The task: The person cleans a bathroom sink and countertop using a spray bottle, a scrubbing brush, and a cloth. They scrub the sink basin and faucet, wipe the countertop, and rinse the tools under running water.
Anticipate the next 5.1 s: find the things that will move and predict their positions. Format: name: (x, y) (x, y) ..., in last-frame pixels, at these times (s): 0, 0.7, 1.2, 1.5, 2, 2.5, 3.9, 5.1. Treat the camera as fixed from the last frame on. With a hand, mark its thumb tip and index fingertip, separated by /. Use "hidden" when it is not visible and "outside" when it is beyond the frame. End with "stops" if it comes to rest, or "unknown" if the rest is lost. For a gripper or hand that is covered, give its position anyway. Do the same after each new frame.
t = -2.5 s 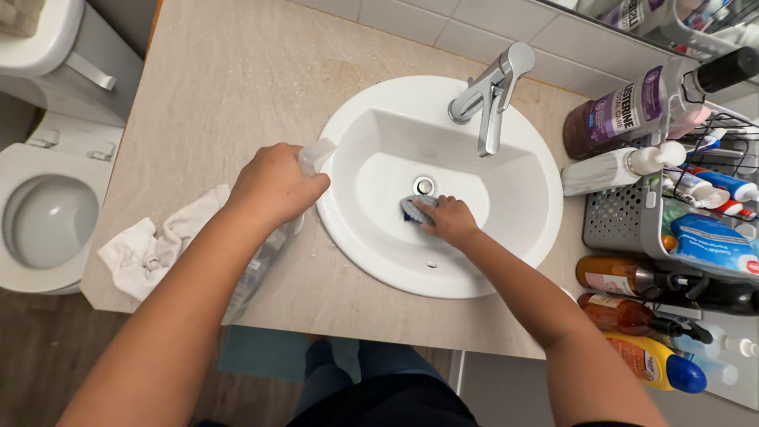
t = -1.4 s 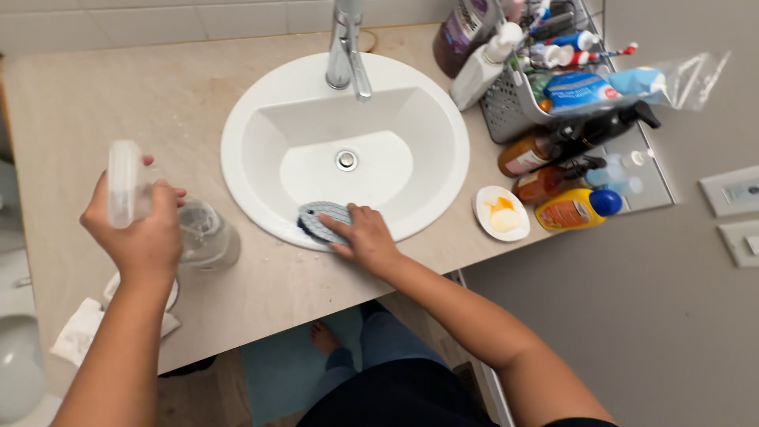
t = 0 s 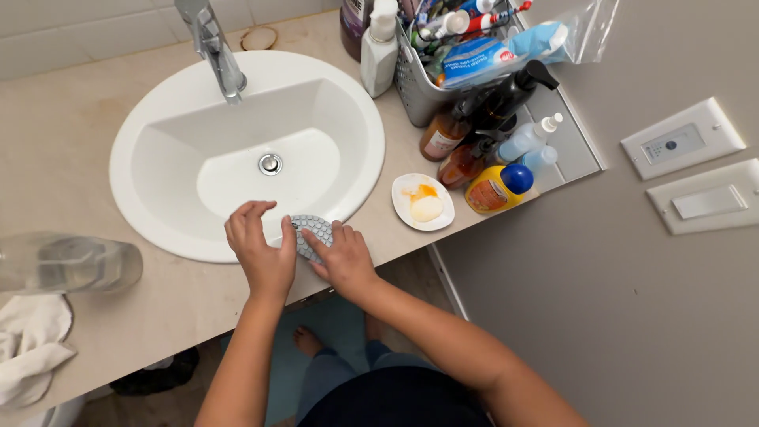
blue and gray scrub brush: (311, 236) (348, 213) (423, 238) (483, 247) (484, 245) (401, 215) (373, 269) (361, 236)
white soap dish with soap: (422, 202) (422, 202) (422, 202) (426, 206) (419, 204) (305, 188) (418, 199) (416, 202)
left hand: (287, 223)/(272, 207) (240, 220)/(225, 204) (363, 202)/(348, 157) (427, 245)/(442, 174) (427, 237)/(432, 173) (326, 222)/(297, 152) (414, 233)/(421, 166) (389, 194)/(392, 157)
right hand: (317, 263)/(306, 229) (345, 235)/(343, 201) (423, 245)/(432, 217) (482, 248)/(495, 224) (483, 245)/(496, 221) (398, 238)/(399, 207) (361, 292)/(361, 267) (352, 256)/(357, 223)

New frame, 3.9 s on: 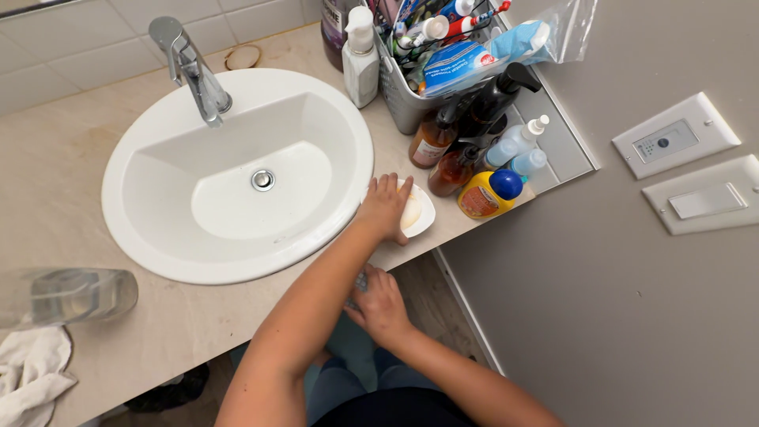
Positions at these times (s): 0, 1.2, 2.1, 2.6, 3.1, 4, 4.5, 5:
blue and gray scrub brush: (359, 285) (344, 252) (294, 178) (266, 165) (264, 164) (275, 186) (308, 239) (296, 242)
chrome faucet lever: (170, 45) (170, 45) (170, 45) (180, 37) (174, 38) (189, 42) (189, 42) hidden
left hand: (402, 245)/(407, 176) (373, 207)/(374, 170) (185, 91)/(188, 102) (192, 63)/(213, 94) (181, 51)/(199, 84) (191, 185)/(192, 188) (126, 326)/(107, 334) (34, 274)/outside
right hand: (347, 309)/(346, 284) (337, 273)/(339, 239) (301, 155)/(287, 167) (275, 139)/(258, 157) (267, 138)/(258, 153) (275, 202)/(270, 176) (305, 261)/(302, 230) (299, 265)/(293, 236)

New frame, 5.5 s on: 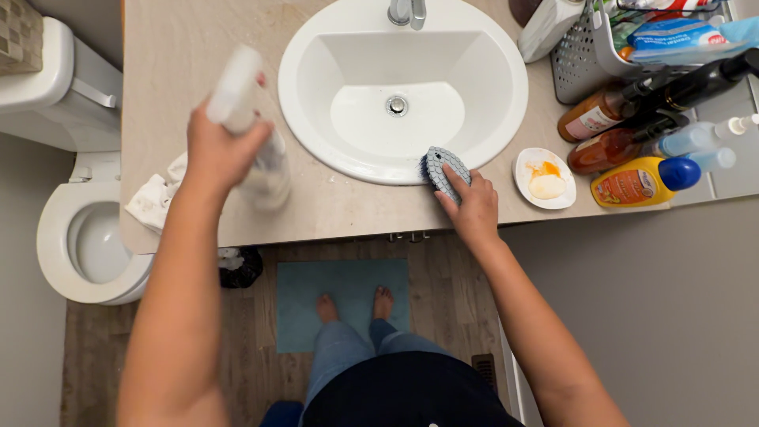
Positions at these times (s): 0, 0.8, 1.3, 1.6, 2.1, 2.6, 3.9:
clear spray bottle: (255, 142) (359, 299) (358, 293) (303, 274) (269, 270) (262, 268) (275, 267)
blue and gray scrub brush: (446, 172) (474, 196) (448, 206) (377, 221) (357, 216) (381, 210) (443, 202)
left hand: (268, 129)/(256, 101) (384, 288)/(387, 256) (387, 258)/(377, 223) (326, 239)/(318, 209) (283, 231)/(277, 202) (280, 231)/(274, 201) (294, 231)/(294, 209)
right hand: (439, 197)/(447, 168) (459, 213)/(477, 189) (436, 223)/(451, 198) (377, 244)/(378, 216) (357, 235)/(357, 208) (375, 231)/(381, 204) (431, 218)/(446, 193)

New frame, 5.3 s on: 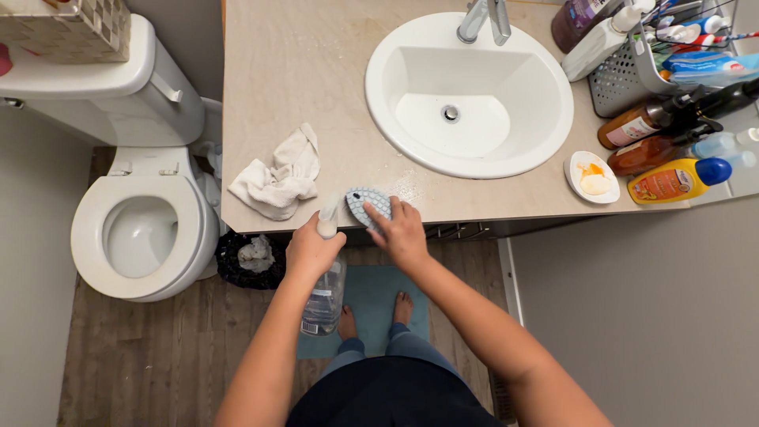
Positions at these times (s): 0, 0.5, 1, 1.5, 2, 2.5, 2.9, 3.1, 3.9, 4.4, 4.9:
clear spray bottle: (324, 282) (319, 284) (318, 282) (323, 264) (324, 258) (329, 225) (347, 199) (355, 189) (360, 165) (373, 153) (379, 145)
blue and gray scrub brush: (370, 208) (378, 217) (379, 196) (424, 168) (425, 170) (424, 156) (399, 144) (389, 123) (381, 60) (380, 79) (403, 133)
left hand: (342, 237)/(328, 214) (333, 239)/(318, 217) (336, 240)/(324, 220) (344, 219)/(332, 197) (344, 207)/(333, 191) (348, 178)/(341, 164) (375, 150)/(361, 134) (381, 140)/(366, 128) (384, 116)/(369, 108) (395, 105)/(382, 94) (404, 100)/(388, 88)
right hand: (375, 228)/(369, 202) (385, 238)/(375, 214) (381, 218)/(374, 192) (422, 190)/(417, 164) (425, 194)/(419, 167) (424, 179)/(423, 152) (402, 167)/(397, 139) (391, 144)/(385, 117) (381, 83)/(380, 54) (379, 104)/(381, 74) (398, 124)/(400, 112)

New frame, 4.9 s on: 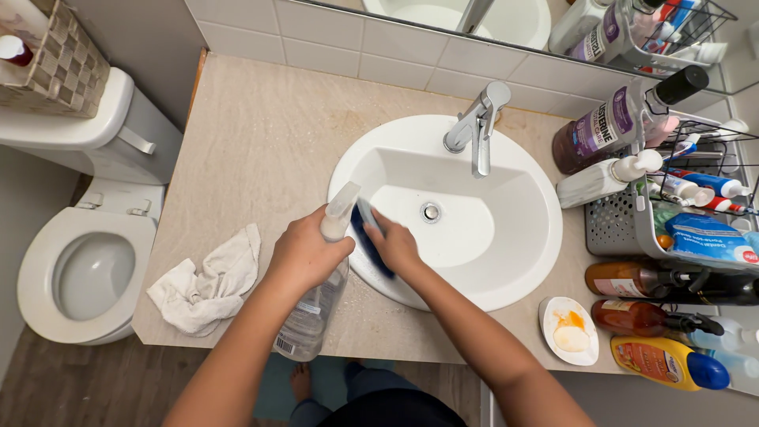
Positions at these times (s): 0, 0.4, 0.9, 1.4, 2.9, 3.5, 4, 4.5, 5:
clear spray bottle: (313, 291) (310, 284) (306, 278) (302, 270) (296, 261) (293, 263) (288, 270) (285, 269) (292, 250)
blue and gray scrub brush: (371, 235) (380, 246) (394, 223) (385, 235) (375, 164) (383, 146) (400, 136) (366, 155) (387, 249)
left hand: (349, 242)/(341, 214) (346, 236)/(339, 211) (339, 232)/(331, 206) (336, 224)/(329, 202) (317, 217)/(311, 192) (311, 217)/(303, 193) (304, 221)/(295, 199) (296, 220)/(288, 195) (307, 207)/(303, 182)
right hand: (365, 226)/(374, 208) (371, 234)/(380, 223) (395, 203)/(391, 208) (377, 215)/(381, 217) (368, 183)/(376, 151) (376, 172)/(379, 138) (387, 154)/(398, 124) (367, 175)/(366, 142) (389, 267)/(388, 239)

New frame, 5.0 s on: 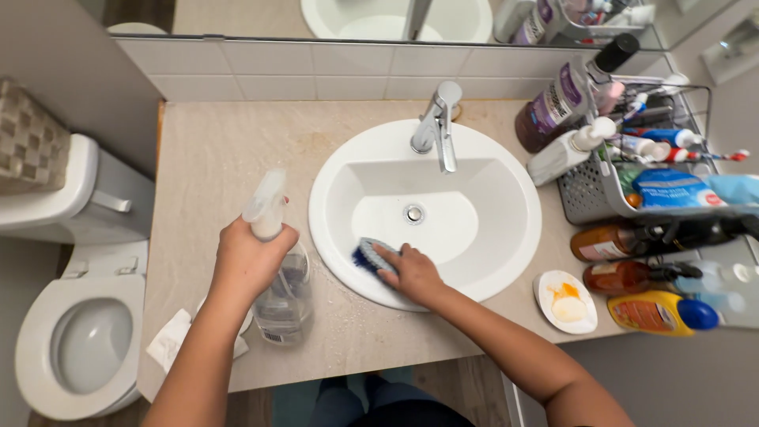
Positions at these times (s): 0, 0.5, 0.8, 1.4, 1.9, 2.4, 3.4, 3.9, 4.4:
clear spray bottle: (281, 275) (286, 254) (278, 254) (281, 239) (274, 241) (281, 238) (320, 221) (317, 217) (312, 226)
blue and gray scrub brush: (376, 259) (335, 220) (405, 192) (398, 175) (420, 165) (416, 162) (421, 193) (430, 187) (442, 187)
left hand: (289, 232)/(283, 209) (313, 214)/(311, 188) (298, 213)/(300, 192) (298, 201)/(296, 180) (289, 203)/(286, 180) (297, 199)/(293, 177) (337, 187)/(331, 164) (333, 182)/(329, 162) (332, 190)/(326, 161)
right hand: (381, 276)/(375, 249) (344, 204)/(358, 199) (418, 180)/(440, 186) (388, 194)/(401, 159) (416, 172)/(432, 175) (419, 186)/(408, 155) (418, 184)/(446, 169) (426, 185)/(449, 176) (438, 174)/(453, 169)

